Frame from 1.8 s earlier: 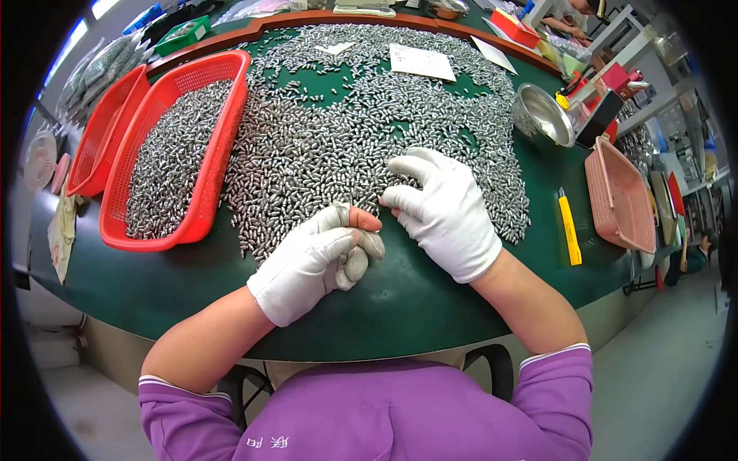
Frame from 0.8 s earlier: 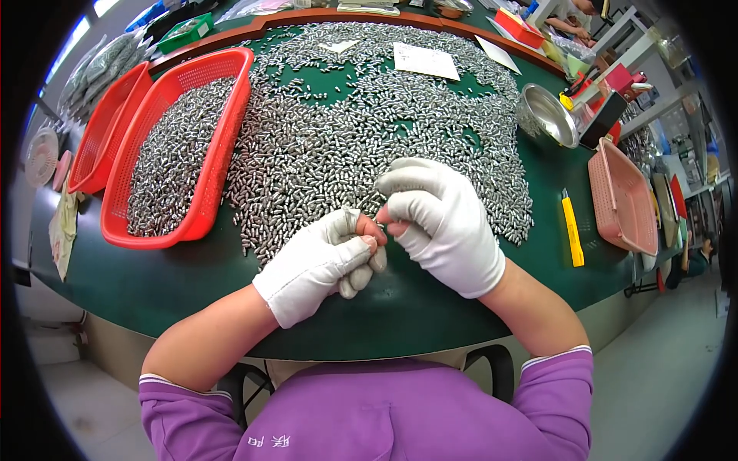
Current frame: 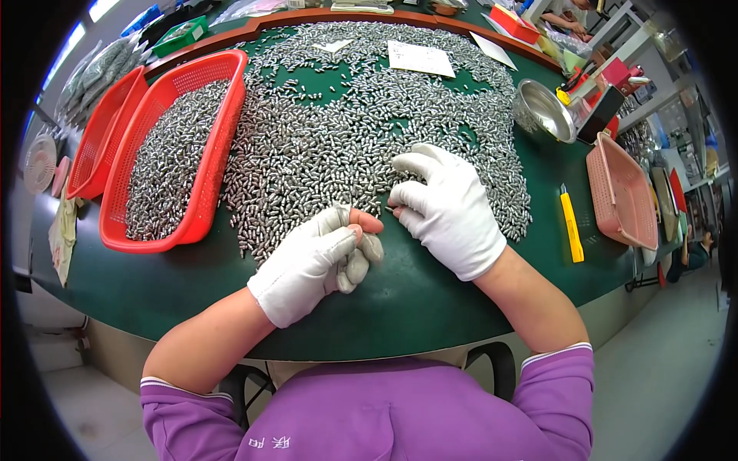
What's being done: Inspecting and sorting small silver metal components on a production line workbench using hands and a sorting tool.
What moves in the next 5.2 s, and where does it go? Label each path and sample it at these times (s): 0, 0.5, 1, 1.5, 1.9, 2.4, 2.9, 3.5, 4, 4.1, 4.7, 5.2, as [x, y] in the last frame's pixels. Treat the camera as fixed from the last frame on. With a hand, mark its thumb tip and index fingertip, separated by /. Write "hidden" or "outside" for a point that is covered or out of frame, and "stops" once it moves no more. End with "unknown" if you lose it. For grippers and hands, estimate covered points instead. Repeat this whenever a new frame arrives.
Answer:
small silver metal component: hidden hidden hidden hidden [380, 246] [379, 229] [372, 239] hidden hidden hidden hidden hidden
left hand: [360, 226]/[374, 228] [362, 234]/[373, 231] [348, 218]/[357, 217] [352, 219]/[360, 220] [350, 220]/[358, 219] [370, 233]/[370, 236] [369, 240]/[374, 235] [340, 206]/[350, 210] [372, 237]/[373, 234] [372, 236]/[373, 236] [370, 233]/[365, 243] [367, 228]/[369, 243]
right hand: [405, 210]/[402, 198] [397, 213]/[401, 204] [398, 229]/[396, 222] [392, 241]/[393, 230] [389, 243]/[392, 232] [386, 234]/[389, 225] [381, 243]/[384, 227] [386, 238]/[389, 225] [376, 245]/[380, 232] [376, 243]/[380, 230] [382, 244]/[389, 233] [415, 186]/[419, 182]

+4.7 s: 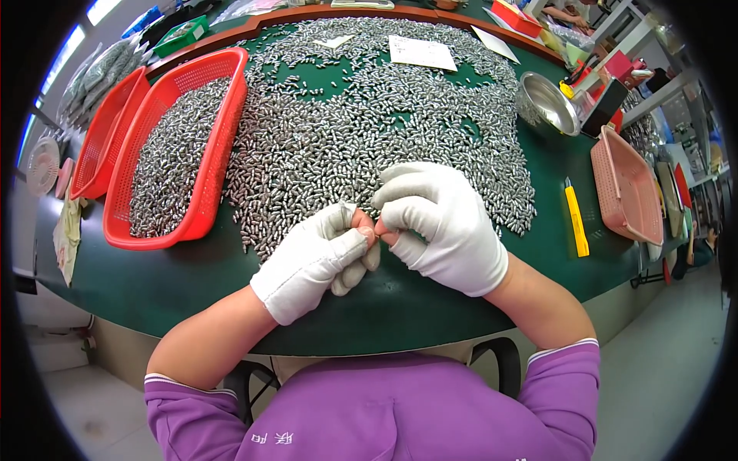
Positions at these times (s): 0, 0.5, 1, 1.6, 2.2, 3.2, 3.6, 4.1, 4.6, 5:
yellow utility knife: [575, 218] [575, 218] [575, 218] [575, 218] [573, 210] [391, 333] [386, 337] [388, 336] [563, 225] [566, 238]
small silver metal component: [376, 235] [372, 232] [364, 219] hidden hidden [359, 313] [358, 317] [361, 319] hidden hidden
left hand: [372, 227]/[368, 237] [369, 222]/[372, 237] [358, 212]/[359, 222] [172, 103]/[180, 110] [146, 173]/[143, 163] [338, 314]/[344, 312] [339, 316]/[339, 320] [342, 319]/[342, 324] [358, 303]/[355, 299] [364, 312]/[369, 309]
right hand: [384, 238]/[391, 226] [417, 180]/[421, 175] [457, 128]/[461, 125] [484, 134]/[490, 116] [571, 223]/[580, 218] [422, 371]/[404, 333] [417, 375]/[401, 333] [428, 375]/[399, 334] [561, 251]/[568, 224] [477, 248]/[479, 227]

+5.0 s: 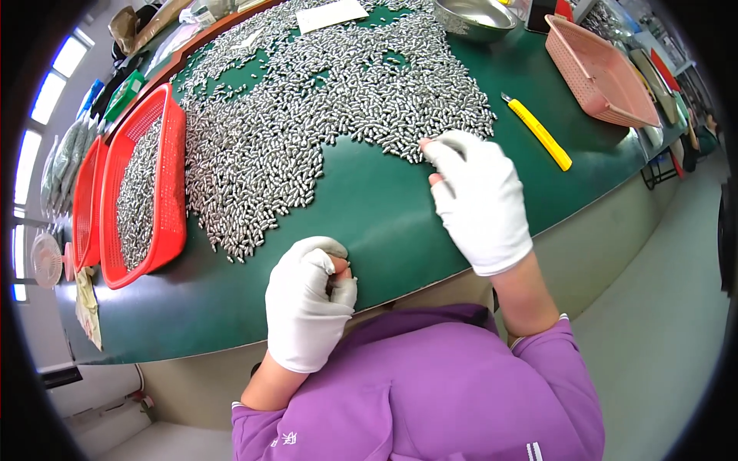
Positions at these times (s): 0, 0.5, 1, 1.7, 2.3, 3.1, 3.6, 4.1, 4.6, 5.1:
left hand: [341, 275]/[338, 269] [336, 262]/[338, 260] [344, 265]/[340, 257] [350, 250]/[356, 236] [342, 238]/[359, 243] [98, 313]/[103, 304] [131, 298]/[133, 284] [306, 187]/[313, 187] [295, 183]/[310, 182] [323, 198]/[323, 201]
right hand: [438, 173]/[430, 149] [417, 187]/[389, 170] [410, 209]/[404, 195] [374, 262]/[377, 248] [398, 200]/[387, 174] [312, 288]/[290, 279] [252, 279]/[259, 274] [340, 139]/[337, 134] [340, 178]/[340, 165] [332, 205]/[325, 190]

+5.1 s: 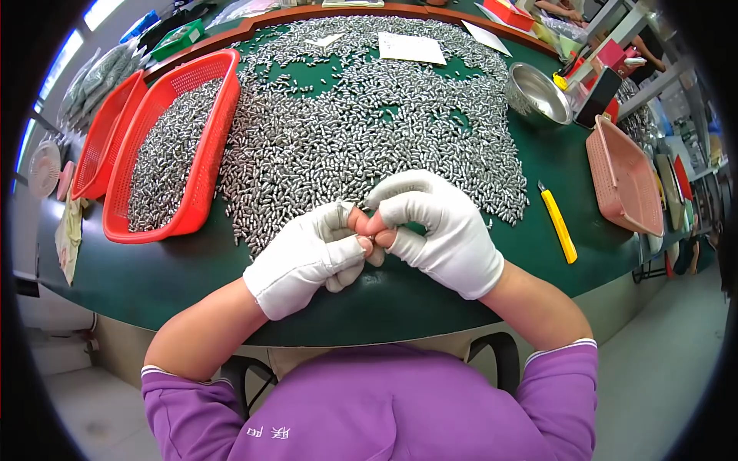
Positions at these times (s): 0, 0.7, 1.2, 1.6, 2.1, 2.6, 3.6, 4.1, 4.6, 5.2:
left hand: [372, 237]/[366, 237] [307, 168]/[317, 171] [304, 161]/[312, 161] [313, 175]/[319, 176] [322, 186]/[327, 187] [352, 219]/[356, 213] [354, 217]/[359, 216] [364, 223]/[367, 226] [360, 221]/[362, 229] [346, 229]/[355, 213]
right hand: [376, 245]/[377, 231] [388, 219]/[380, 214] [397, 283]/[365, 271] [462, 231]/[464, 225] [407, 204]/[403, 201] [391, 202]/[395, 192] [405, 189]/[399, 177] [377, 225]/[387, 205] [393, 204]/[387, 189] [388, 215]/[386, 198]

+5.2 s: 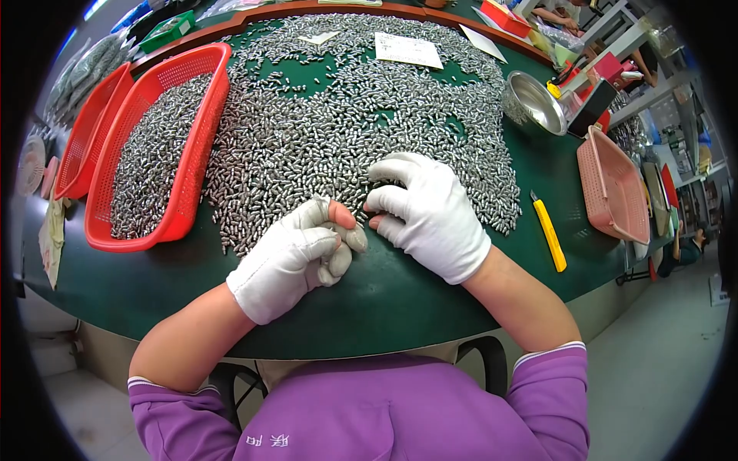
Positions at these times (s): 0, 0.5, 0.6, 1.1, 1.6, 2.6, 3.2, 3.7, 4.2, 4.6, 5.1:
yellow utility knife: [549, 233] [549, 233] [549, 233] [549, 233] [549, 233] [549, 233] [547, 218] [413, 332] [379, 325] [376, 321] [458, 306]
small silver metal component: hidden [368, 219] [362, 231] [362, 230] hidden hidden hidden [364, 310] [362, 313] [363, 314] hidden
left hand: [341, 239]/[350, 222] [350, 228]/[357, 222] [359, 233]/[364, 227] [353, 227]/[353, 232] [349, 222]/[348, 230] [271, 268]/[272, 282] [341, 304]/[343, 301] [344, 312]/[347, 311] [340, 311]/[342, 314] [337, 313]/[338, 315] [343, 315]/[339, 319]
right hand: [381, 223]/[380, 205] [377, 222]/[380, 211] [368, 233]/[371, 220] [370, 233]/[367, 217] [371, 237]/[367, 215] [552, 202]/[564, 190] [549, 225]/[556, 221] [431, 365]/[426, 320] [414, 368]/[396, 324] [414, 369]/[396, 321] [432, 341]/[434, 316]

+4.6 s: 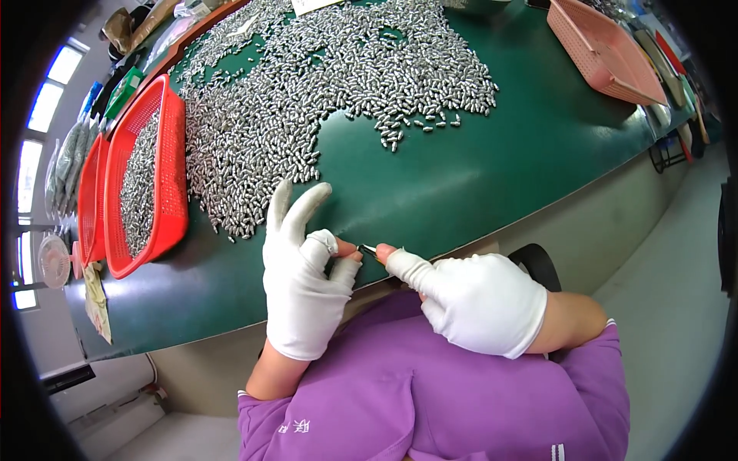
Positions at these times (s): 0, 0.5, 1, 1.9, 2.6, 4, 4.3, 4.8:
yellow utility knife: [372, 250] [438, 201] [561, 66] [562, 88] stops
left hand: [336, 255]/[329, 255] [343, 255]/[334, 259] [268, 227]/[259, 225] [245, 149]/[233, 148] [261, 149]/[253, 143] [306, 157]/[318, 152] [293, 150]/[307, 152] [284, 145]/[293, 146]
right hand: [430, 295]/[390, 244] [415, 250]/[417, 222] [550, 82]/[565, 55] unknown

